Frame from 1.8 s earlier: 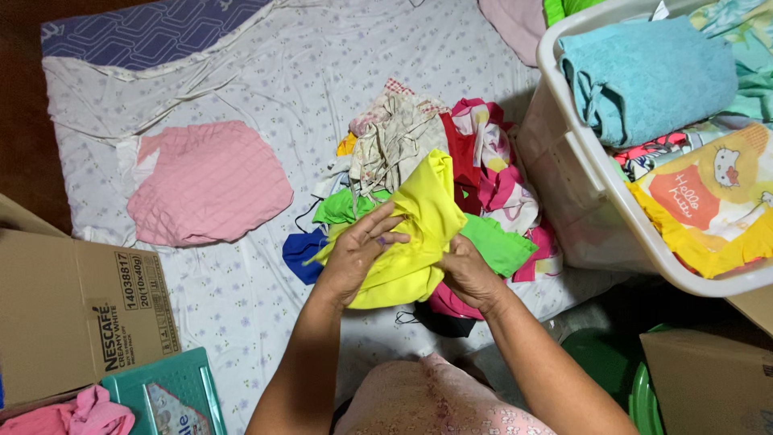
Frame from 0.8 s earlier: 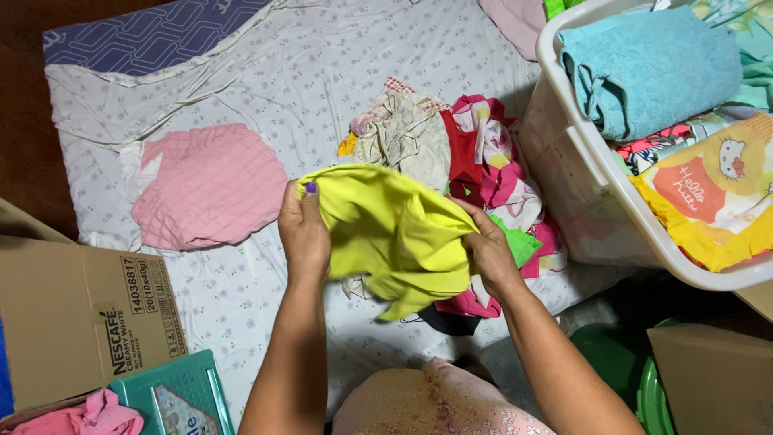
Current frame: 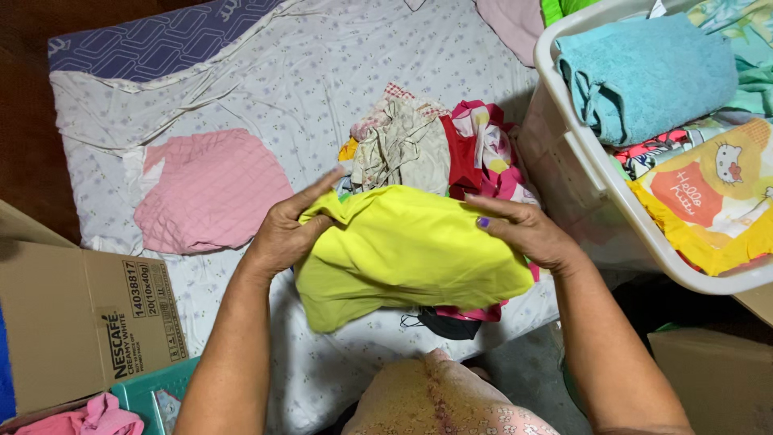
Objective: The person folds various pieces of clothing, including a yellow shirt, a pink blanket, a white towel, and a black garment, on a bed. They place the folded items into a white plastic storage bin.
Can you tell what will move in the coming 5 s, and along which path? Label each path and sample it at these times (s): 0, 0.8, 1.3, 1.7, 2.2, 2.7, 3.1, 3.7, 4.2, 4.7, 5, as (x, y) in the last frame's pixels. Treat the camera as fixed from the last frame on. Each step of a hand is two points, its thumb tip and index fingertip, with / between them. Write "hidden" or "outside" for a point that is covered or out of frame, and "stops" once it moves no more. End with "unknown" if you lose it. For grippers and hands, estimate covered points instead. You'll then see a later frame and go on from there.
bright yellow cloth: (405, 251) (405, 228) (416, 208) (402, 221) (404, 249) (433, 242) (432, 243) (465, 226) (428, 279) (465, 267) (557, 213)
left hand: (335, 222)/(340, 170) (337, 191)/(341, 185) (398, 237)/(400, 192) (371, 206)/(385, 191) (389, 192)/(398, 174) (402, 188)/(415, 180) (388, 181)/(402, 169) (475, 264)/(487, 208) (388, 254)/(394, 239) (448, 234)/(440, 183) (535, 170)/(557, 136)
right hand: (482, 228)/(466, 202) (464, 198)/(463, 217) (427, 218)/(413, 194) (438, 279)/(465, 198) (408, 310)/(396, 275) (443, 263)/(432, 246) (463, 268)/(448, 251) (440, 264)/(430, 239) (445, 246)/(420, 239) (525, 251)/(548, 219) (590, 237)/(630, 175)

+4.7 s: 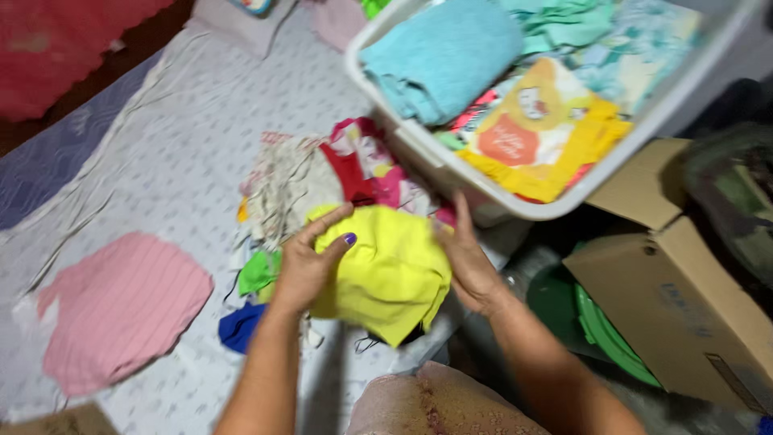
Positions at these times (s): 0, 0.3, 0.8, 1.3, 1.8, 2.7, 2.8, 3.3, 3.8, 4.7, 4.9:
bright yellow cloth: (380, 268) (436, 189) (586, 71) (565, 108) stops
pale yellow-green cloth: (292, 277) (292, 277) (292, 277) (292, 277) (292, 277) (292, 277) (292, 277) (285, 274) (233, 260) (241, 274) (242, 268)
small royal blue garment: (242, 327) (242, 327) (242, 327) (242, 327) (242, 327) (262, 294) (273, 307) (279, 326) stops
neon green ruffled cloth: (437, 229) (437, 229) (437, 229) (437, 229) (403, 230) (442, 217) stops
left hand: (357, 243)/(335, 198) (411, 155)/(416, 117) (516, 91)/(538, 72) (472, 122)/(489, 110) (336, 310)/(338, 309) (332, 384)/(337, 379) (332, 379)/(336, 373) (335, 388)/(340, 385) (267, 330)/(258, 322) (244, 283)/(278, 254) (244, 280)/(279, 252)
right hand: (430, 232)/(449, 193) (479, 197)/(494, 128) (590, 133)/(609, 104) (547, 174)/(553, 123) (404, 217)/(397, 202) (315, 296)/(304, 273) (325, 314)/(309, 307) (331, 268)/(316, 261) (297, 255)/(294, 258) (347, 272)/(338, 253) (354, 265)/(344, 252)

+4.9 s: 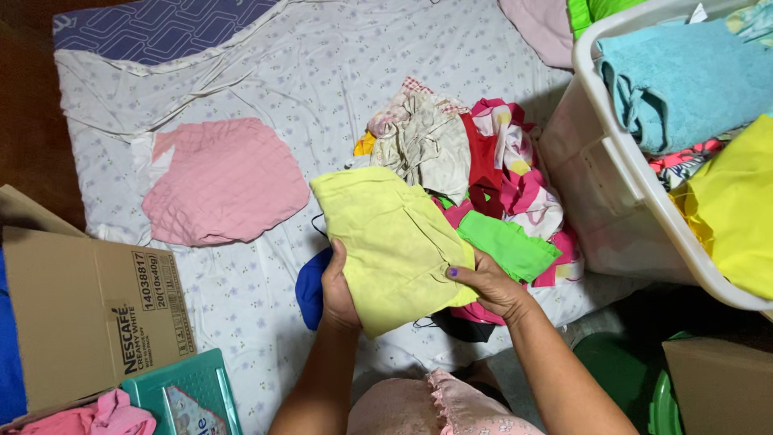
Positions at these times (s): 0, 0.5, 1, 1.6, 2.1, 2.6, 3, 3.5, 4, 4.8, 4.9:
pale yellow-green cloth: (389, 248) (455, 252) (423, 246) (419, 241) (432, 297) (579, 272) outside (733, 197) (684, 199) hidden hidden
left hand: (335, 243)/(375, 226) (454, 280)/(435, 226) (342, 239)/(361, 227) (299, 239)/(313, 214) (349, 280)/(356, 261) (484, 263)/(482, 232) (681, 234)/(659, 210) (706, 266)/(732, 186) (649, 266)/(658, 194) (378, 302)/(366, 287) (362, 311)/(352, 302)
right hand: (449, 273)/(436, 253) (453, 231)/(438, 230) (487, 241)/(477, 229) (523, 258)/(506, 241) (502, 284)/(485, 261) (660, 261)/(659, 218) outside (682, 202)/(729, 162) (647, 207)/(685, 176) (392, 254)/(392, 226) (395, 252)/(396, 224)

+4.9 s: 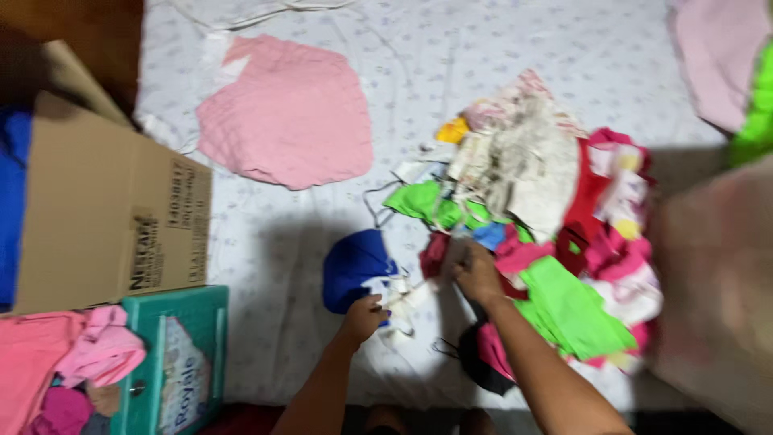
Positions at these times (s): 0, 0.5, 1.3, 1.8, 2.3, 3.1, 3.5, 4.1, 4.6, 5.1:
pink quilted cover with white ruffle: (285, 115) (285, 115) (312, 182) (427, 283) (428, 338) (505, 325) (446, 340) (482, 410) (498, 265) (730, 213)
white cloth strap: (417, 294) (408, 326) stops
left hand: (391, 312)/(383, 296) (307, 215)/(309, 222) (348, 237)/(343, 224) (401, 352)/(431, 332) outside/(508, 413) (383, 219)/(380, 183) (427, 260)/(430, 166) (507, 403)/(460, 205) (358, 305)/(344, 275) (184, 332)/(165, 266)
right hand: (455, 269)/(470, 239) (448, 285)/(457, 254) (434, 265)/(450, 235) (493, 294)/(458, 291) (466, 315)/(434, 312) (572, 328)/(530, 296) (505, 322)/(570, 279) (520, 354)/(518, 274) (701, 191)/(651, 143) outside

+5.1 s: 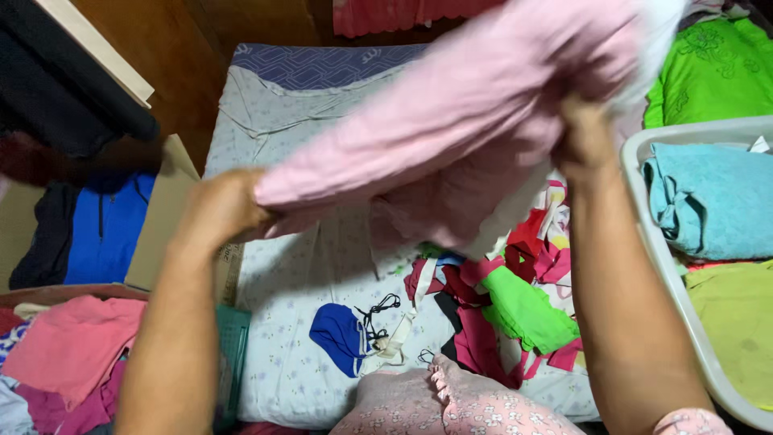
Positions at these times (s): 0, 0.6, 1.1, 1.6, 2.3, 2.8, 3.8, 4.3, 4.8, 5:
pink quilted cover with white ruffle: (459, 133) (409, 211) (351, 85) (346, 235) (380, 291) (365, 244) (375, 238) (372, 238) (383, 296) (380, 307)
left hand: (270, 214)/(267, 182) (258, 177)/(257, 167) outside (212, 323)/(213, 307) (310, 418)/(310, 421) (300, 260)/(294, 257) (330, 307)/(318, 309) (327, 299)/(313, 302) (319, 340)/(309, 347) (329, 346)/(319, 353)
right hand: (557, 96)/(540, 76) (554, 145)/(548, 135) outside (503, 285)/(496, 270) (486, 366)/(477, 360) (446, 232)/(451, 234) (440, 249)/(458, 250) (440, 249)/(446, 249) (471, 321)/(475, 324) (471, 332)/(477, 332)

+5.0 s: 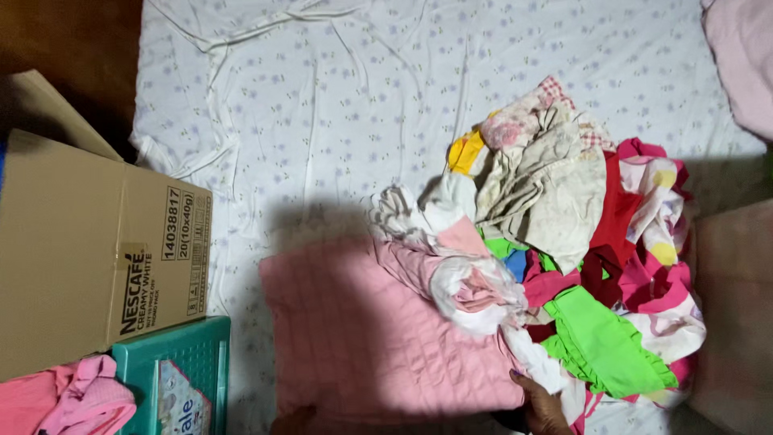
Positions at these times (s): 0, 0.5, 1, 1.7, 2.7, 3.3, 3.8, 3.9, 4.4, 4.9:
pink quilted cover with white ruffle: (393, 326) (385, 324) (402, 324) (420, 315) (630, 409) outside outside outside outside outside
left hand: (327, 395)/(313, 387) (322, 391)/(299, 376) (426, 357)/(377, 293) (438, 434)/(405, 356) (522, 320)/(523, 313) (651, 324)/(633, 307) outside outside outside outside
right hand: (513, 372)/(517, 361) (497, 368)/(497, 363) (480, 378)/(470, 376) (441, 340)/(422, 346) (719, 417)/(681, 392) outside outside outside outside outside

